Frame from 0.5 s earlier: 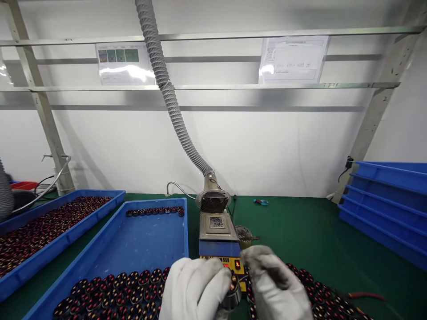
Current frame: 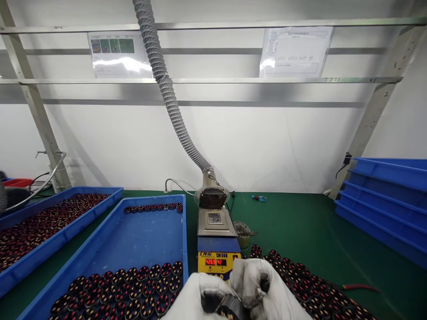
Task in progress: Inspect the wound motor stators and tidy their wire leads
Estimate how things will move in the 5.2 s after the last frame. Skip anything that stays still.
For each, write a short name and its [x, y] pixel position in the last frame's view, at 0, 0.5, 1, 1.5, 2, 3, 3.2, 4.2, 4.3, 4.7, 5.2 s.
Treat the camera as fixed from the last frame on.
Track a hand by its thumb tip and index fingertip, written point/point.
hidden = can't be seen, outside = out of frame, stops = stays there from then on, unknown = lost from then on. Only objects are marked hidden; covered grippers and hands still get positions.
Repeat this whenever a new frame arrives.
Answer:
round motor stator with copper-gold windings: [230, 308] [220, 281] [214, 269] [211, 271] [204, 283] [211, 278] [213, 275] [212, 275] [202, 281] [213, 275] [207, 280]
right hand: [235, 316]/[245, 308] [261, 266]/[259, 245] [215, 277]/[208, 252] [220, 269]/[204, 252] [211, 271]/[201, 255] [220, 267]/[210, 259] [223, 267]/[206, 263] [214, 282]/[216, 267] unknown

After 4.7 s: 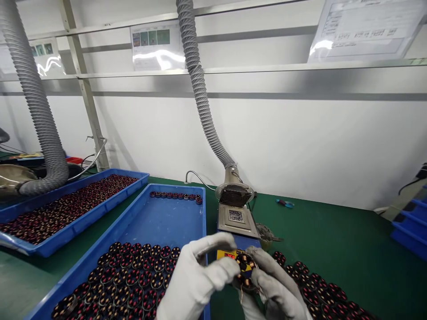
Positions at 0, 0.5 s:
right hand: [246, 279]/[250, 274] [238, 283]/[239, 279]

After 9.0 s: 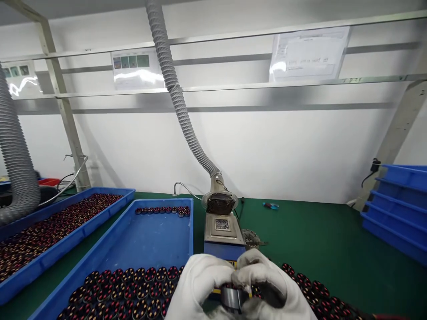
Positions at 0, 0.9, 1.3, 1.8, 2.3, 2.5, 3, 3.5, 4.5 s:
round motor stator with red windings: [232, 298] [223, 281] [215, 270] [212, 281] [215, 276] [209, 279] [205, 275] [210, 274] [212, 281]
left hand: [240, 301]/[243, 281] [216, 286]/[218, 266] [222, 280]/[223, 259] [208, 277]/[215, 263] [221, 298]/[222, 261] [203, 272]/[209, 266] [194, 266]/[197, 264] [180, 259]/[191, 261] [202, 268]/[207, 271]

